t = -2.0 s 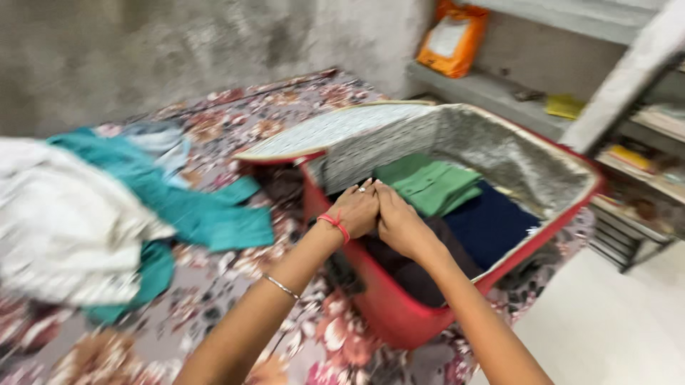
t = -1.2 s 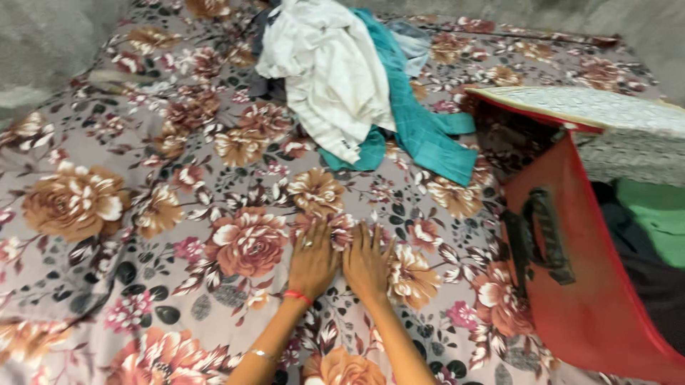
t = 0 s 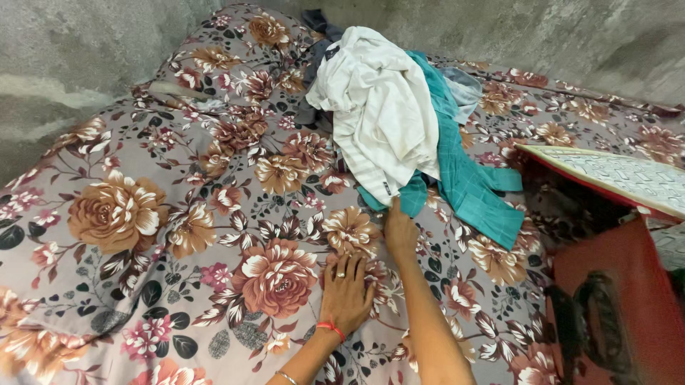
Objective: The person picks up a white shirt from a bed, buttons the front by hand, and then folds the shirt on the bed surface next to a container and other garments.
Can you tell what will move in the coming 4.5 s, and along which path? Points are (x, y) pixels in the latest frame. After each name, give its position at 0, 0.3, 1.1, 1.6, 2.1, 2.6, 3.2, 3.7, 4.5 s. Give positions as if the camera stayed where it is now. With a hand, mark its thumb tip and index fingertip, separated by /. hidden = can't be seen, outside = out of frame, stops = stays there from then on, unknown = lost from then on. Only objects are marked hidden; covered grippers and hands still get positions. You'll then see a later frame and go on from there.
white striped shirt: (379, 109) (381, 109) (385, 155) (368, 196) (389, 257) (372, 293) (383, 295) (381, 285) (355, 298)
left hand: (373, 285)/(362, 258) (374, 283)/(363, 257) (373, 270)/(363, 257) (351, 267)/(340, 243) (379, 324)/(384, 310) (337, 283)/(316, 263) (306, 277)/(301, 265) (323, 255)/(273, 240) (285, 250)/(277, 233)
right hand: (394, 213)/(397, 198) (398, 219)/(398, 204) (395, 294)/(388, 278) (388, 315)/(376, 306) (390, 304)/(403, 270) (414, 304)/(401, 298) (420, 296)/(416, 299) (436, 300)/(431, 303) (432, 310)/(435, 299)

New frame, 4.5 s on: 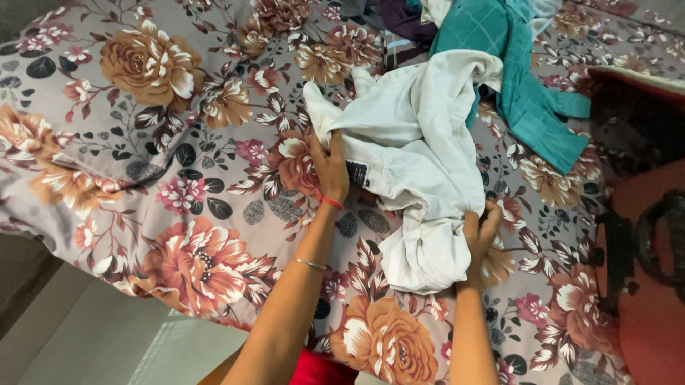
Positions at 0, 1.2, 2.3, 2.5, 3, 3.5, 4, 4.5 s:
white striped shirt: (417, 160) (447, 159) (378, 140) (422, 152) (539, 100) (452, 179) (433, 191) (438, 181)
left hand: (336, 131)/(327, 118) (415, 188)/(406, 154) (337, 115)/(331, 89) (370, 116)/(357, 110) (479, 89)/(484, 65) (429, 146)/(436, 135) (407, 167)/(423, 160) (410, 166)/(418, 152)
right hand: (473, 214)/(477, 205) (534, 90)/(534, 81) (447, 144)/(449, 136) (551, 125)/(537, 137) (654, 109)/outside (488, 148)/(489, 134) (446, 184)/(443, 165) (435, 212)/(438, 182)

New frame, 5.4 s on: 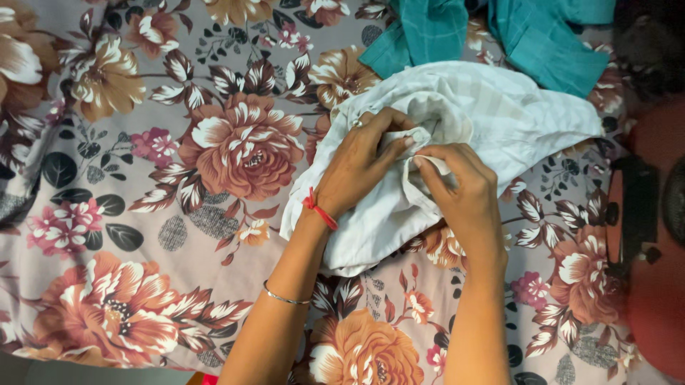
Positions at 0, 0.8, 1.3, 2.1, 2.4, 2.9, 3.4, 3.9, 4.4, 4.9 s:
white striped shirt: (423, 150) (412, 147) (411, 145) (408, 145) (411, 144) (413, 143) (418, 145) stops
left hand: (406, 145)/(406, 128) (404, 150)/(402, 140) (405, 144)/(404, 131) (406, 146)/(402, 133) (407, 152)/(403, 138) (416, 155)/(403, 144) (415, 152)/(412, 140) (417, 158)/(417, 142) stops
right hand: (422, 163)/(426, 151) (421, 163)/(423, 152) (424, 160)/(426, 151) (427, 157)/(424, 147) (426, 153)/(428, 147) (428, 158)/(424, 144) (434, 144)/(437, 148) (429, 149)/(433, 154) (432, 153)/(434, 150) (425, 158)/(432, 150)

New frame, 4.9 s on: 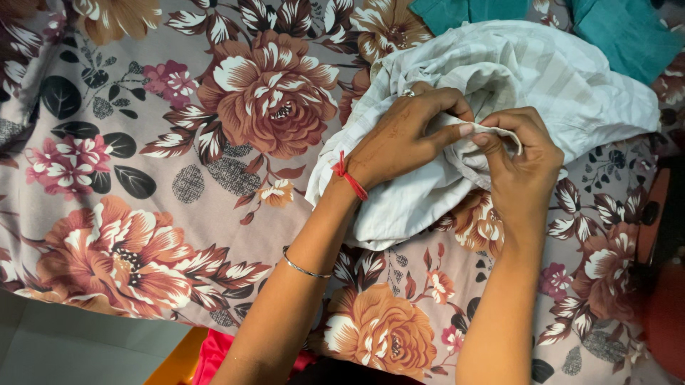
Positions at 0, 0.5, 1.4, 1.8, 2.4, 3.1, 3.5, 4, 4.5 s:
white striped shirt: (471, 118) (467, 117) (485, 119) (488, 116) (483, 115) (488, 111) (492, 109) (488, 109) (484, 110)
left hand: (467, 136)/(461, 116) (464, 137)/(458, 120) (473, 128)/(467, 115) (483, 115)/(469, 98) (481, 127)/(472, 113) (484, 136)/(477, 126) (480, 130)/(477, 125) (464, 124)/(473, 115) (485, 130)/(462, 125)
right hand: (472, 133)/(482, 124) (472, 136)/(471, 142) (547, 112)/(574, 94) (493, 128)/(509, 121) (492, 133)/(498, 121) (494, 130)/(497, 121) (507, 135)/(503, 123) (486, 131)/(492, 127) (482, 133)/(490, 127)

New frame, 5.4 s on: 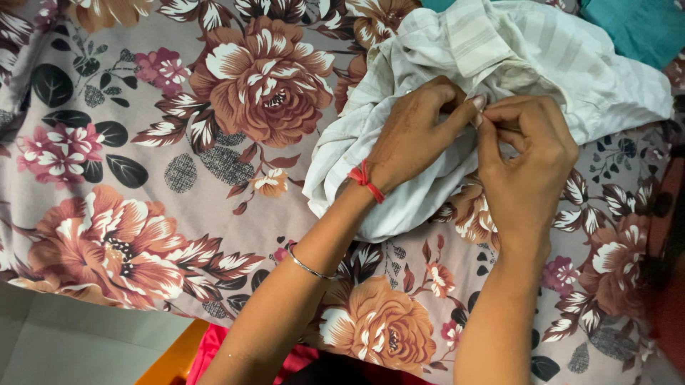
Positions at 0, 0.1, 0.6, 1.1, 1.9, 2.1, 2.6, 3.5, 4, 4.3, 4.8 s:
white striped shirt: (473, 96) (475, 95) (490, 98) (480, 100) (474, 104) (474, 106) (480, 99) (474, 88) (482, 88) (486, 90) (481, 84)
left hand: (481, 102)/(463, 114) (479, 102)/(461, 112) (497, 112)/(475, 113) (477, 130)/(454, 108) (440, 154)/(433, 141) (434, 154)/(436, 143) (477, 146)/(452, 136) (496, 151)/(490, 124) (492, 134)/(493, 111) (482, 128)/(483, 110) (456, 63)/(440, 51)
right hand: (486, 122)/(489, 118) (486, 122)/(491, 118) (520, 119)/(517, 113) (496, 116)/(503, 113) (494, 148)/(499, 142) (480, 164)/(492, 148) (507, 130)/(512, 130) (521, 116)/(525, 98) (546, 116)/(559, 96) (491, 150)/(521, 101) (598, 123)/(609, 121)

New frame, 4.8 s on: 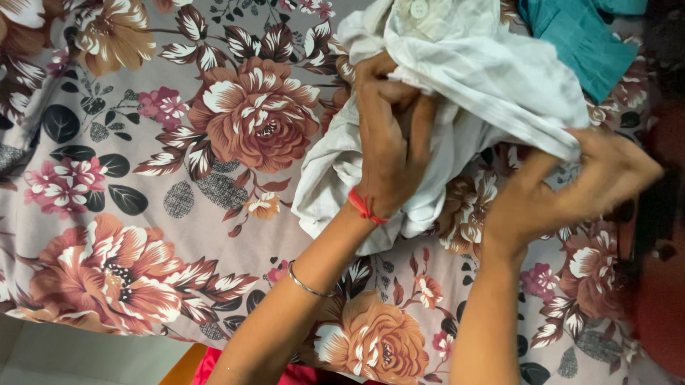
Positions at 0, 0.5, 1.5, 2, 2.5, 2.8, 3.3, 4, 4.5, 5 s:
white striped shirt: (449, 112) (427, 130) (421, 117) (421, 118) (421, 115) (425, 115) (424, 116) (421, 117) (424, 120) (431, 125)
left hand: (425, 96)/(410, 86) (412, 88)/(407, 76) (428, 128)/(412, 127) (429, 130)/(420, 126) (435, 131)/(425, 125) (436, 132)/(422, 129) (436, 136)/(424, 139) (429, 130)/(424, 135) (429, 131)/(421, 131) (419, 100)/(431, 64)
right hand: (556, 142)/(564, 141) (502, 144)/(511, 129) (450, 144)/(464, 129) (456, 141)/(458, 138) (447, 145)/(448, 144) (446, 144)/(446, 142) (450, 137)/(450, 136) (441, 145)/(449, 140) (441, 148)/(444, 143) (469, 141)/(491, 137)

